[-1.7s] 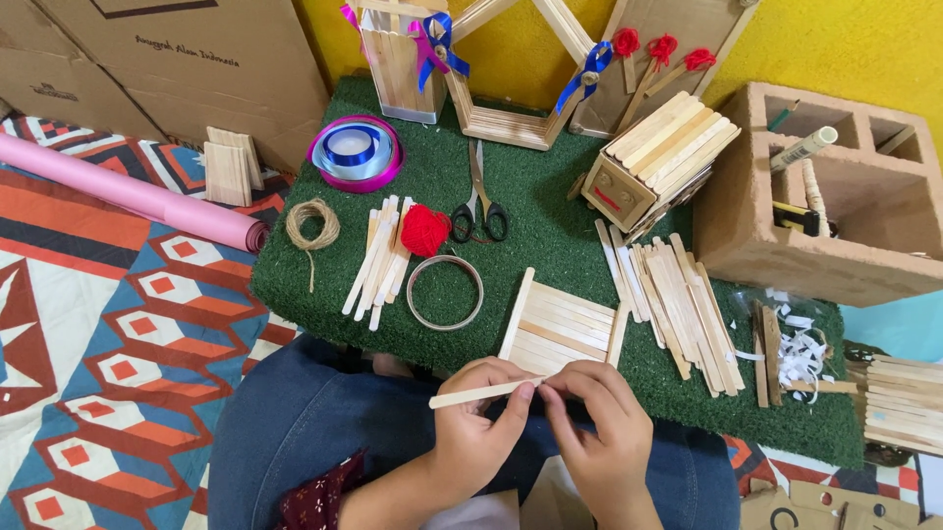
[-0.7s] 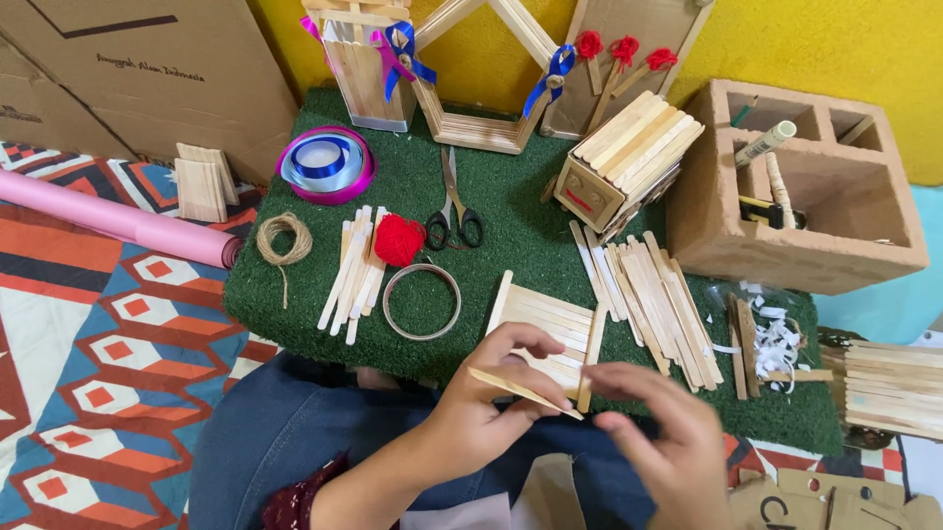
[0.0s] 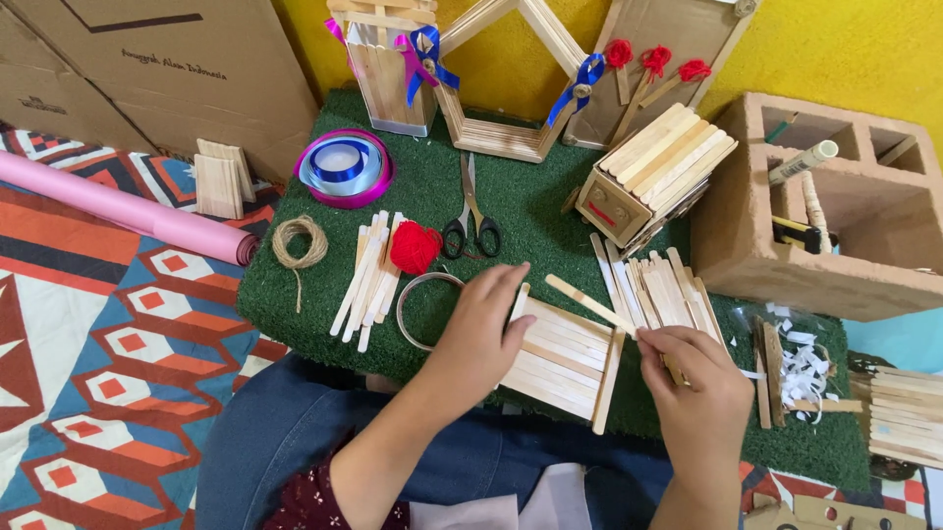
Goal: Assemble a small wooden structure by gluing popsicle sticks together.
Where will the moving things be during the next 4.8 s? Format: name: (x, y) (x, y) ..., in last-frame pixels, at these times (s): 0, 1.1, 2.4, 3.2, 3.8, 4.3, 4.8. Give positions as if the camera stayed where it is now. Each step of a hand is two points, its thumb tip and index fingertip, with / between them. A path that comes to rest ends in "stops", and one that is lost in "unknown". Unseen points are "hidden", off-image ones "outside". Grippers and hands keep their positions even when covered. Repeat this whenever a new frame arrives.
tan popsicle stick: (592, 305) (575, 307) (583, 305) (575, 306) (580, 305) (574, 305) (589, 328)
left hand: (533, 317)/(528, 264) (523, 314)/(538, 287) (526, 315)/(535, 283) (524, 317)/(538, 292) (529, 313)/(535, 270) (529, 328)/(527, 282) (527, 332)/(532, 295)
right hand: (648, 348)/(640, 337) (630, 331)/(620, 322) (634, 335)/(638, 315) (627, 337)/(618, 326) (631, 338)/(630, 316) (618, 340)/(626, 309) (639, 348)/(647, 336)

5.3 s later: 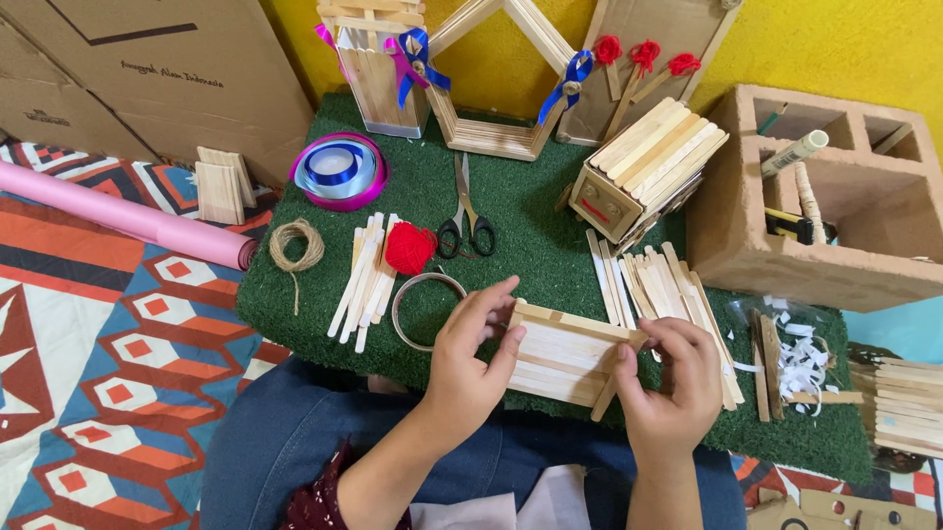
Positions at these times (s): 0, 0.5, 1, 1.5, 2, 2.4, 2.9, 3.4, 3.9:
popsicle stick panel with side rails: (566, 359) (561, 361) (547, 372) (541, 375) (534, 376) (545, 353) (559, 351) stops
tan popsicle stick: (578, 322) (574, 315) (558, 321) (549, 320) (540, 320) (553, 300) (565, 302) stops
pale popsicle stick: (351, 278) (351, 278) (351, 278) (351, 278) (351, 278) (343, 278) (320, 260) (583, 415) (572, 412)
left hand: (518, 328)/(516, 282) (517, 325)/(521, 292) (501, 322)/(506, 308) (462, 321)/(468, 282) (367, 291)/(350, 273) (357, 290)/(351, 264) (313, 277)/(319, 266) (568, 429)/(576, 424) (564, 422)/(580, 398)
right hand: (629, 340)/(642, 324) (623, 338)/(637, 315) (612, 337)/(610, 318) (608, 339)/(607, 319) (582, 359)/(591, 333) (599, 340)/(602, 327) (688, 356)/(675, 347) (595, 402)/(596, 383) (593, 398)/(589, 384)

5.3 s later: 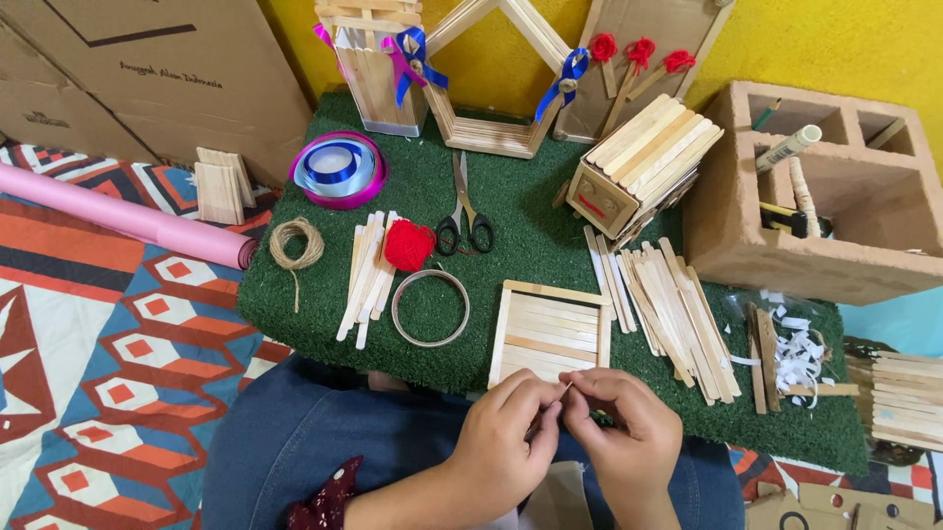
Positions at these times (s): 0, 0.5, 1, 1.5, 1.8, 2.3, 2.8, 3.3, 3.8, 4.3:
pale popsicle stick: (563, 393) (563, 390) (560, 391) (572, 393) (577, 403) (525, 372) (506, 385) (516, 367) (497, 371) (503, 385)
left hand: (552, 405)/(557, 403) (550, 408)/(563, 399) (546, 396)/(545, 397) (545, 417)/(570, 395) (567, 415)/(570, 418) (525, 379)/(528, 366) (503, 362)/(507, 352) (492, 348)/(485, 341) (538, 380)/(524, 355) (555, 385)/(554, 388)
right hand: (569, 393)/(572, 387) (571, 389)/(574, 386) (579, 383)/(580, 367) (577, 385)/(575, 393) (604, 396)/(596, 398) (810, 371)/(810, 371) (819, 384)/(801, 359) (830, 373)/(824, 352) (565, 401)/(559, 397) (561, 398)/(566, 388)

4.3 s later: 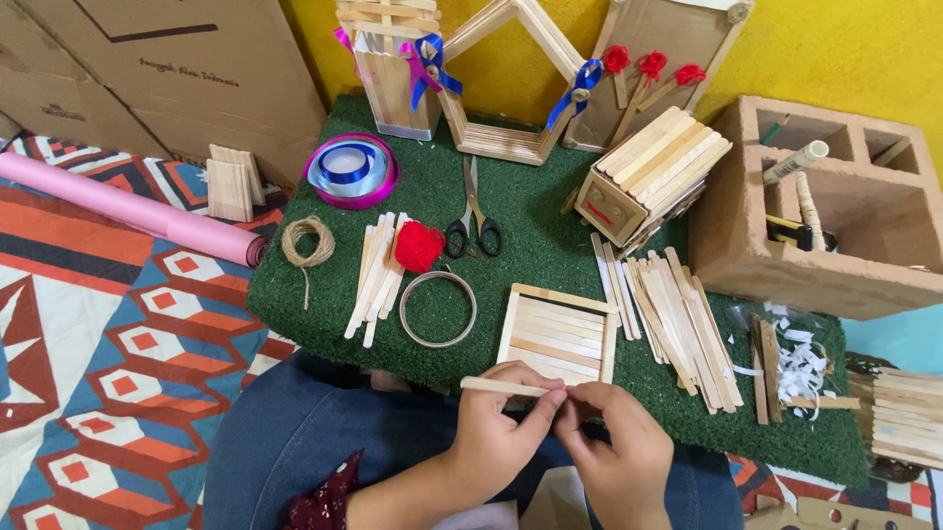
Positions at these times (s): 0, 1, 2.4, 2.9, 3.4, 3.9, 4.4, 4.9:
pale popsicle stick: (511, 387) (516, 405) (522, 395) (500, 399) (539, 449) (485, 405) (491, 389) (542, 339)
left hand: (560, 390)/(559, 392) (559, 398)/(558, 403) (559, 399)/(562, 403) (552, 387)/(549, 390) (579, 424)/(578, 410) (520, 373)/(532, 368) (481, 342)/(500, 330) (502, 318)/(527, 290)
right hand: (566, 403)/(571, 393) (565, 406)/(578, 415) (565, 407)/(570, 406) (567, 403)/(571, 394) (601, 401)/(594, 403) (819, 406)/(806, 379) (817, 375)/(825, 388) (592, 395)/(608, 357)

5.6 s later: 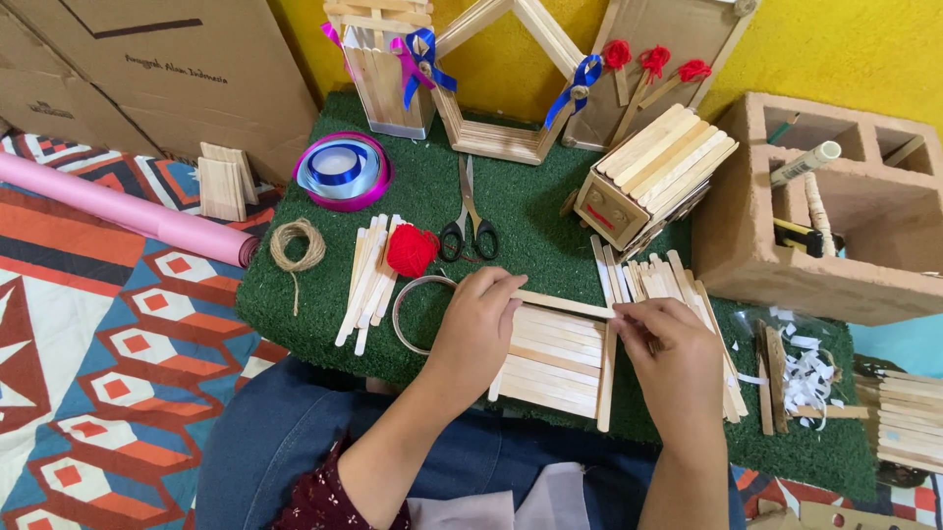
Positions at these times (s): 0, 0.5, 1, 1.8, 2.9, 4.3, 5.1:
left hand: (513, 301)/(525, 276) (510, 300)/(527, 286) (506, 304)/(526, 285) (500, 307)/(525, 286) (508, 299)/(525, 292) stops

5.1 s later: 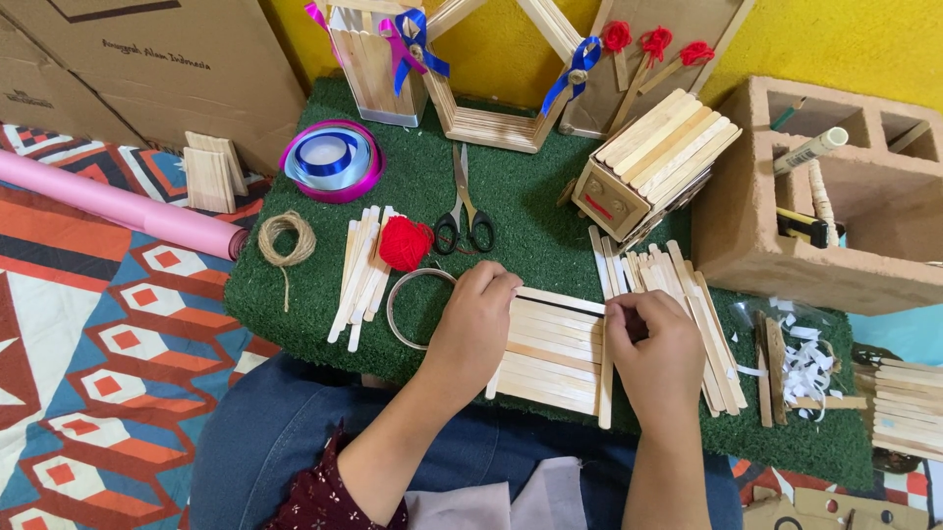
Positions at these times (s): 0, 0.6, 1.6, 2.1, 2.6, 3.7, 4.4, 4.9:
left hand: (512, 291)/(523, 287) (507, 298)/(527, 290) (517, 295)/(524, 287) (526, 312)/(531, 297) (524, 310)/(524, 282) (518, 309)/(523, 285) stops
right hand: (616, 306)/(610, 309) (624, 305)/(614, 291) (602, 312)/(593, 309) (584, 331)/(587, 320) (591, 333)/(598, 312) (628, 343)/(616, 323) (620, 348)/(604, 328) (615, 353)/(599, 330)

